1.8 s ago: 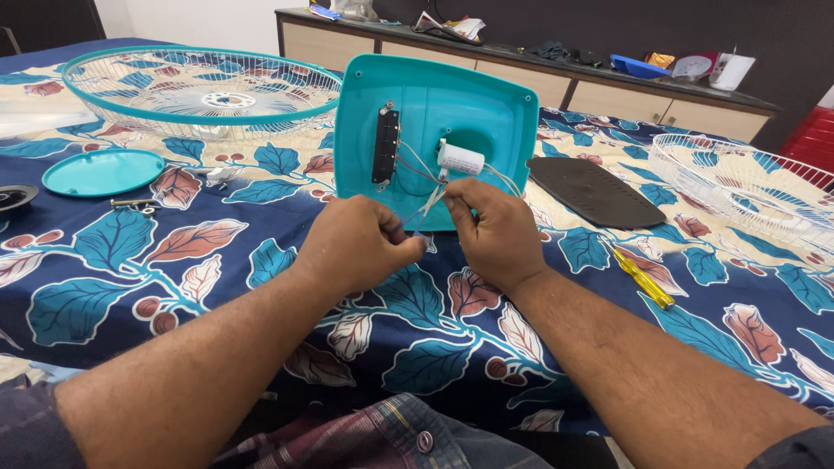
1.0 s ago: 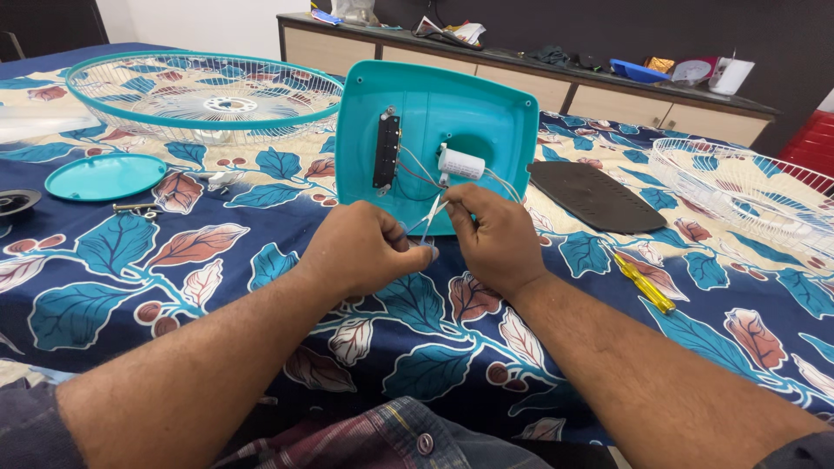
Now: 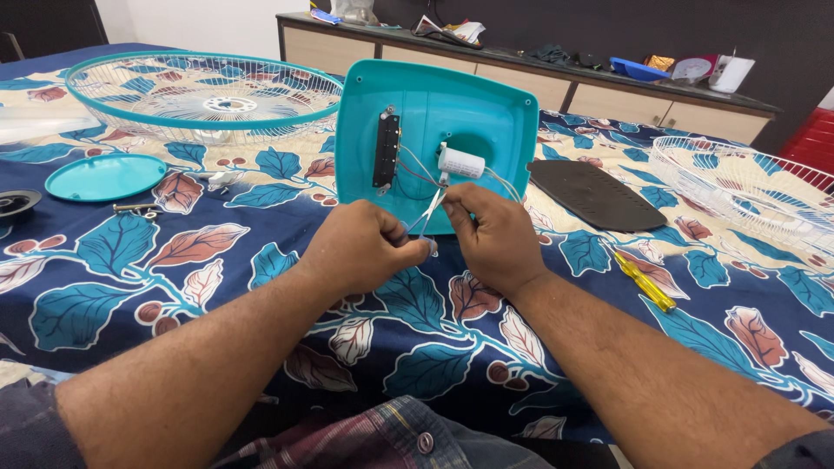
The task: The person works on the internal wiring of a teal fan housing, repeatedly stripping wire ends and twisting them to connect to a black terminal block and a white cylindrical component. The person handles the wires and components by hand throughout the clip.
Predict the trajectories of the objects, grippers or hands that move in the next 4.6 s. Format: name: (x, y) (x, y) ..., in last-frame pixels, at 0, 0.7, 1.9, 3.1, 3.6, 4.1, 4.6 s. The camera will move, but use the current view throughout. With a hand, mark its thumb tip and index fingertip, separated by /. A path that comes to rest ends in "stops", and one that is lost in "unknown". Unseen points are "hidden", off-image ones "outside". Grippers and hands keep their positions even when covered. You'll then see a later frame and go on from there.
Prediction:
small metal scissors: (427, 215) (427, 215) (427, 214) (267, 204) stops
left hand: (426, 252)/(393, 260) (428, 255)/(394, 265) (428, 248)/(393, 267) (232, 208)/(249, 209) (442, 213)/(448, 223) stops
right hand: (443, 204)/(444, 202) (448, 202)/(451, 199) (444, 204)/(445, 202) (444, 233)/(446, 230) (463, 220)/(465, 219) (460, 222)/(459, 230) (477, 212)/(479, 216)

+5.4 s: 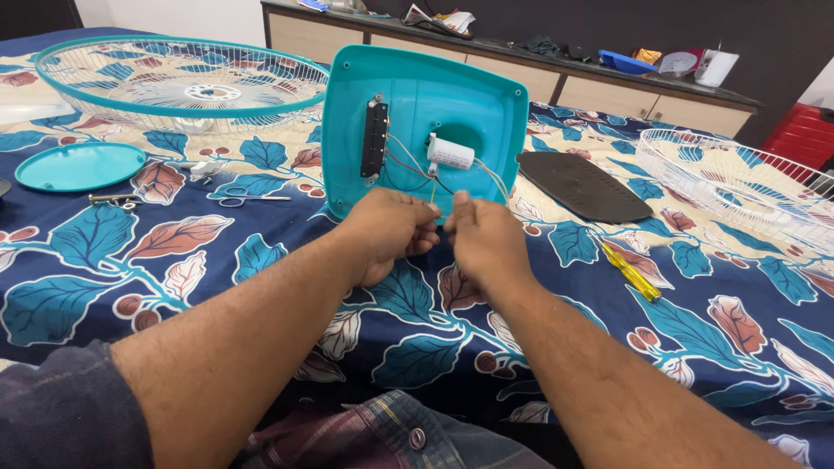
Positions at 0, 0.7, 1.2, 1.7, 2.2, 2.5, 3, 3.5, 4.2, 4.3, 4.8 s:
right hand: (457, 193)/(453, 230) (441, 216)/(446, 217) (438, 213)/(444, 216) (451, 195)/(454, 223) (441, 212)/(445, 213) (447, 206)/(450, 223) (440, 224)/(439, 204) (443, 208)/(451, 217) (437, 212)/(445, 204) (436, 208)/(441, 212) (459, 188)/(471, 233)

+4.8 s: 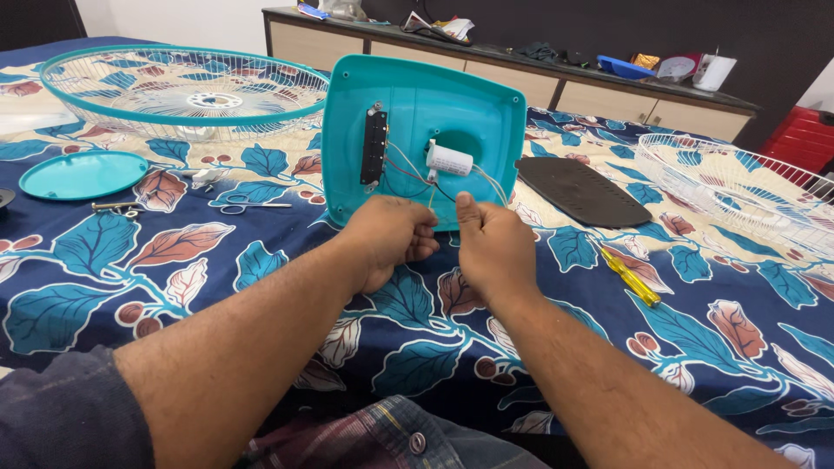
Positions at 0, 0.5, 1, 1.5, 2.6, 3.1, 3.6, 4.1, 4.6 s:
thin green wire: (431, 198) (435, 198) (428, 196) (424, 191) (407, 152) (407, 165) (410, 192) (412, 191) (410, 182)
left hand: (431, 213)/(432, 224) (437, 215)/(437, 225) (424, 206)/(429, 221) (424, 202)/(431, 214) (376, 181)/(321, 129) (377, 188)/(326, 137) (384, 210)/(317, 131) (381, 216)/(316, 135) (376, 183)/(352, 113)
right hand: (458, 196)/(471, 240) (444, 212)/(451, 226) (457, 216)/(458, 193) (435, 210)/(422, 191) (413, 148)/(412, 145) (414, 165)/(416, 149) (413, 193)/(429, 193) (416, 189)/(436, 191) (417, 178)/(445, 183)

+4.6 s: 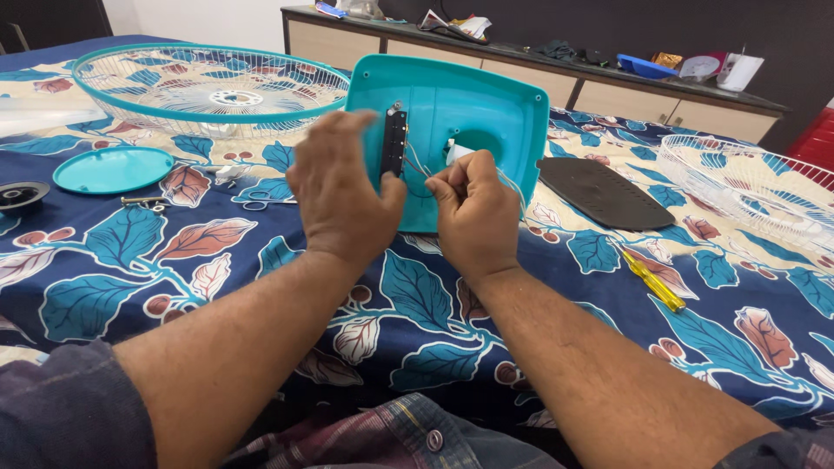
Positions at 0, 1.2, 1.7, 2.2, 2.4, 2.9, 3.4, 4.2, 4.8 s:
thin green wire: (424, 180) (418, 184) (420, 181) (418, 184) (419, 184) (417, 160) (415, 152) stops
left hand: (390, 180)/(367, 111) (410, 168)/(397, 200) (420, 185)/(413, 173) (409, 174)/(403, 187) (412, 170)/(398, 195) (387, 167)/(330, 126) (385, 169)/(338, 132) stops
right hand: (431, 176)/(458, 180) (423, 189)/(425, 183) (424, 188)/(430, 184) (420, 189)/(425, 185) (420, 189)/(426, 185) (432, 156)/(435, 153) (428, 157)/(423, 157) (420, 155)/(416, 154) (421, 153)/(419, 154)

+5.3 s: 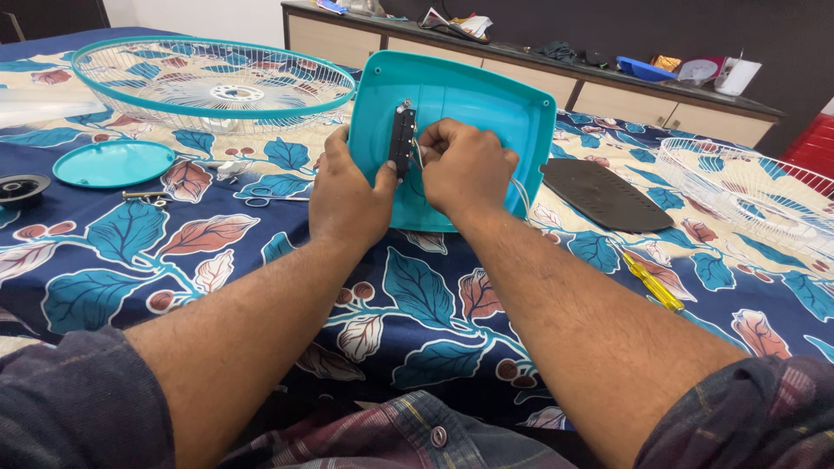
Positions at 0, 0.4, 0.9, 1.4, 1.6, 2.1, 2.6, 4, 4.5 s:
thin green wire: (417, 146) (421, 145) (434, 172) (422, 178) (422, 178) (428, 179) (421, 185) stops
left hand: (390, 168)/(343, 129) (392, 170)/(346, 127) (438, 181)/(429, 170) (420, 172)/(410, 179) (415, 172)/(408, 180) (423, 178)/(408, 167) (414, 174)/(407, 177) (415, 174)/(407, 181) (404, 152)/(396, 186)
right hand: (424, 152)/(422, 151) (431, 148)/(431, 147) (436, 178)/(440, 176) (422, 184)/(427, 181) (425, 185)/(431, 185) (426, 187)/(434, 188) stops

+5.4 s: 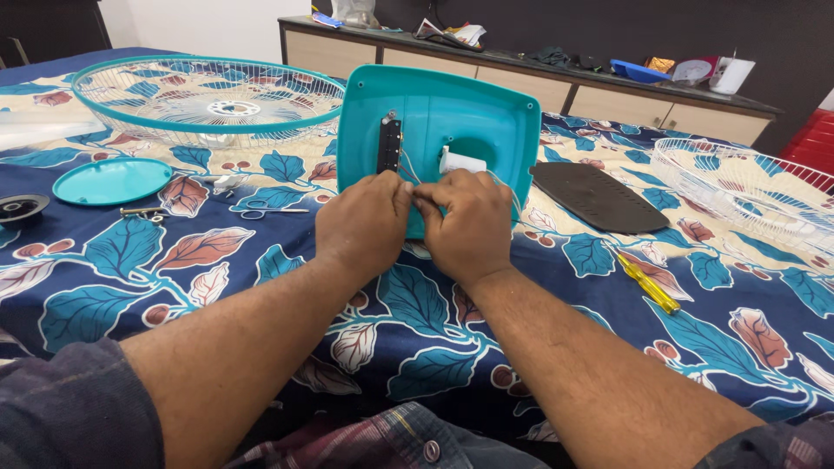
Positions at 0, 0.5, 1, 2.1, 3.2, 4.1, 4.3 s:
left hand: (405, 184)/(395, 200) (393, 170)/(387, 201) (418, 197)/(413, 196) (422, 194)/(406, 179) (391, 158)/(381, 202) (247, 213)/(264, 203) (250, 218)/(262, 206)

